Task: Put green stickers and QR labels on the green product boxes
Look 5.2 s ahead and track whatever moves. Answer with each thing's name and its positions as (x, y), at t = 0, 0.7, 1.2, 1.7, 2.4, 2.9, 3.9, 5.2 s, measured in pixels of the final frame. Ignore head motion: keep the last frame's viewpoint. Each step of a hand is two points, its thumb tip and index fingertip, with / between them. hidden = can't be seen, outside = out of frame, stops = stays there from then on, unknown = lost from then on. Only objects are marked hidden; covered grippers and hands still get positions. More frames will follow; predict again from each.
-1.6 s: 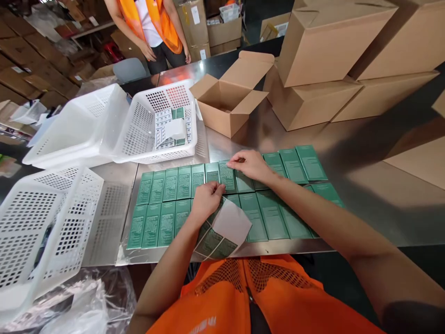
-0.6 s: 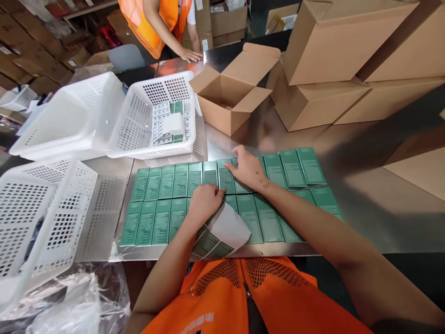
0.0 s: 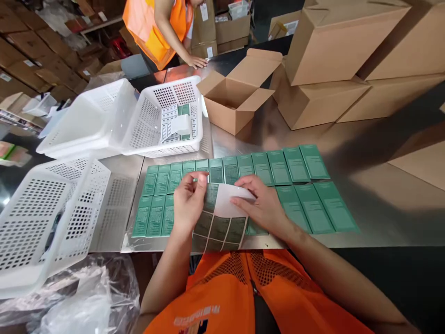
sheet of green stickers: (221, 218) (231, 225) (228, 224) (222, 223) (253, 272) (252, 272) (233, 225) (216, 215)
green sticker: (210, 198) (229, 204) (228, 199) (276, 302) (262, 214) (258, 214) (259, 205) (259, 205)
left hand: (207, 178)/(208, 179) (223, 206)/(221, 203) (219, 202)/(219, 196) (199, 197)/(196, 201) (253, 227)/(250, 241) (251, 229)/(248, 244) (199, 180)/(204, 199) (203, 183)/(195, 193)
right hand: (233, 201)/(236, 187) (234, 202)/(233, 194) (233, 206)/(223, 207) (277, 281)/(272, 303) (256, 200)/(260, 203) (253, 201)/(256, 204) (250, 259)/(248, 207) (267, 250)/(261, 259)

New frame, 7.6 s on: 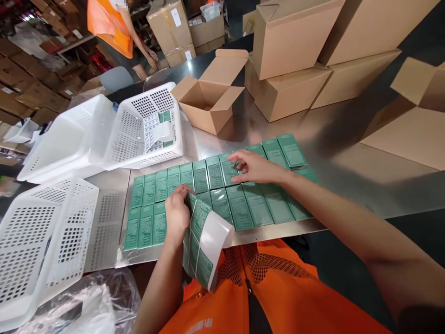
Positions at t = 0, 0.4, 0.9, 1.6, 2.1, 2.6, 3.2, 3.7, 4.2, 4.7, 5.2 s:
sheet of green stickers: (206, 241) (211, 236) (216, 227) (233, 277) (240, 284) (242, 283) (241, 285) (218, 265) (225, 227) (210, 224) (220, 232)
green sticker: (200, 218) (209, 212) (211, 212) (278, 205) (260, 204) stops
green sticker: hidden (198, 201) (197, 202) hidden hidden hidden hidden hidden (222, 197) (215, 211) (253, 164)
left hand: (184, 191)/(192, 198) (189, 188)/(192, 193) (185, 190)/(189, 193) (253, 206)/(253, 213) (255, 219)/(253, 232) (255, 219)/(251, 231) (254, 224)/(251, 234) (212, 201)/(219, 207) (216, 185)/(214, 193) (212, 191)/(209, 196) (226, 171)/(226, 181)
right hand: (231, 183)/(226, 163) (221, 201)/(221, 196) (222, 203)/(221, 203) (273, 186)/(274, 184) (260, 192)/(261, 194) (258, 192)/(259, 194) (257, 190)/(263, 182) (266, 222)/(262, 192) (239, 197)/(239, 188) (222, 232)/(219, 246) (256, 150)/(260, 149)

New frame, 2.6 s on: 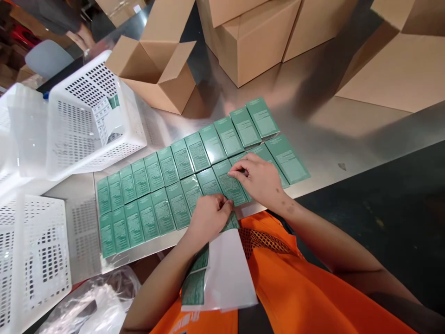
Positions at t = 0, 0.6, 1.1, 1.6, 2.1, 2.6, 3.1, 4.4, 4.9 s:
sheet of green stickers: (218, 267) (217, 270) (186, 260) (188, 221) (173, 220) (187, 225) (208, 217) (190, 234) (171, 206)
green sticker: hidden hidden hidden (181, 188) (177, 205) (210, 143) stops
left hand: (229, 200)/(226, 214) (229, 206)/(225, 217) (175, 194)/(186, 198) (172, 177)/(174, 184) (170, 183)/(172, 189) (185, 157)/(189, 168) (210, 154)/(210, 166) (171, 164)/(180, 177) (115, 146)/(130, 150)
right hand: (230, 171)/(232, 173) (228, 170)/(234, 160) (240, 201)/(232, 172) (197, 186)/(198, 175) (187, 226)/(187, 240) (209, 125)/(216, 123) (211, 132)/(214, 132) (205, 145)/(209, 123) (187, 204)/(199, 176)

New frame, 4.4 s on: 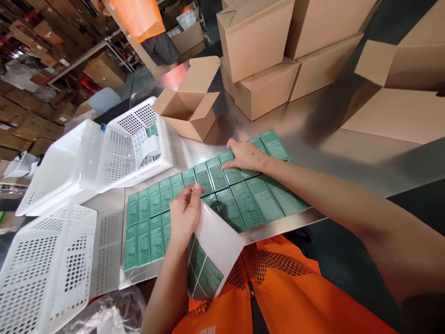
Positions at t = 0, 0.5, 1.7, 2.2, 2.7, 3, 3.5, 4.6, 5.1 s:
sheet of green stickers: (212, 249) (198, 219) (206, 222) (205, 219) (185, 267) (246, 277) (253, 281) (218, 251) (225, 213)
green sticker: hidden hidden (225, 223) (227, 231) (279, 200) (268, 200) (264, 200) (285, 195) (285, 195)
green sticker: hidden hidden (204, 226) (201, 208) (235, 241) (256, 261) (264, 264) (220, 233) (228, 203)
left hand: (198, 184)/(203, 195) (160, 168)/(167, 171) (183, 211)/(180, 211) (186, 195)/(182, 206) (215, 184)/(219, 202) (266, 208)/(261, 219) (265, 215)/(263, 227) (208, 203)/(211, 205) (208, 186)/(205, 195)
right hand: (223, 168)/(226, 149) (213, 218)/(224, 194) (233, 203)/(229, 205) (245, 218)/(239, 230) (280, 183)/(279, 183) (264, 181)/(264, 181) (260, 188)/(262, 189) (263, 218)/(257, 181) (244, 193)/(244, 184)

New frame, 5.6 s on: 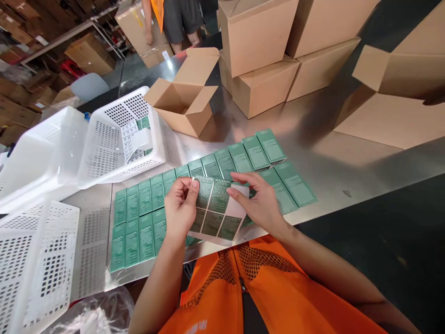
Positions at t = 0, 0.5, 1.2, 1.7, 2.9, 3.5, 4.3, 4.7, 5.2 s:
sheet of green stickers: (218, 211) (208, 202) (234, 221) (237, 219) (229, 222) (217, 202) (247, 211) (248, 209) (244, 216)
green sticker: (220, 197) (240, 279) (243, 161) (242, 161) (241, 156) stops
green sticker: (204, 192) (190, 183) (238, 189) (240, 188) (224, 197) (286, 219) (261, 154) stops
left hand: (196, 180)/(196, 188) (187, 172)/(183, 179) (242, 170)/(239, 180) (240, 171)/(239, 181) (212, 173)/(215, 184) (202, 168)/(199, 172) (257, 162)/(256, 172) (257, 163)/(255, 173) (256, 167)/(251, 180)
right hand: (229, 188)/(229, 180) (254, 277)/(251, 286) (241, 148)/(241, 148) (242, 150)/(243, 152) (234, 193)/(235, 195) (288, 206)/(287, 216) (254, 142)/(257, 144) (254, 143)/(256, 145) (250, 145)/(259, 129)

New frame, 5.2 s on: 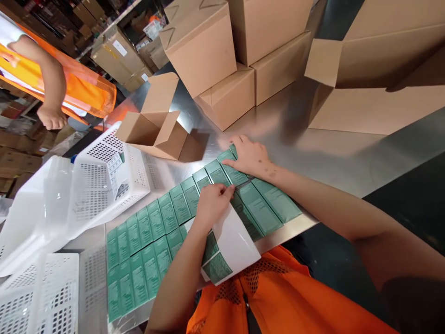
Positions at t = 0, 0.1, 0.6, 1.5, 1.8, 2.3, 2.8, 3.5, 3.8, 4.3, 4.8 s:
sheet of green stickers: (226, 243) (224, 245) (207, 240) (203, 251) (206, 259) (220, 253) (221, 242) (255, 303) (255, 303) (257, 299) (231, 315)
green sticker: hidden hidden hidden (217, 244) (224, 249) (246, 235) hidden (273, 219) (270, 217) (266, 214) (256, 210)
left hand: (232, 184)/(230, 200) (223, 183)/(223, 198) (171, 184)/(184, 191) (180, 235)/(171, 210) (176, 231)/(173, 242) (191, 218)/(188, 217) (181, 187)/(181, 205) (265, 226)/(260, 238) (263, 228)/(260, 241) (262, 225)/(261, 238) (244, 232)/(240, 245)
right hand: (224, 161)/(230, 142) (224, 171)/(226, 145) (224, 231)/(218, 183) (228, 224)/(221, 213) (233, 222)/(231, 213) (253, 214)/(250, 202) (388, 330)/(380, 333) (258, 196)/(257, 196) (256, 197)/(256, 199) (254, 196)/(255, 199) (249, 218)/(246, 183)

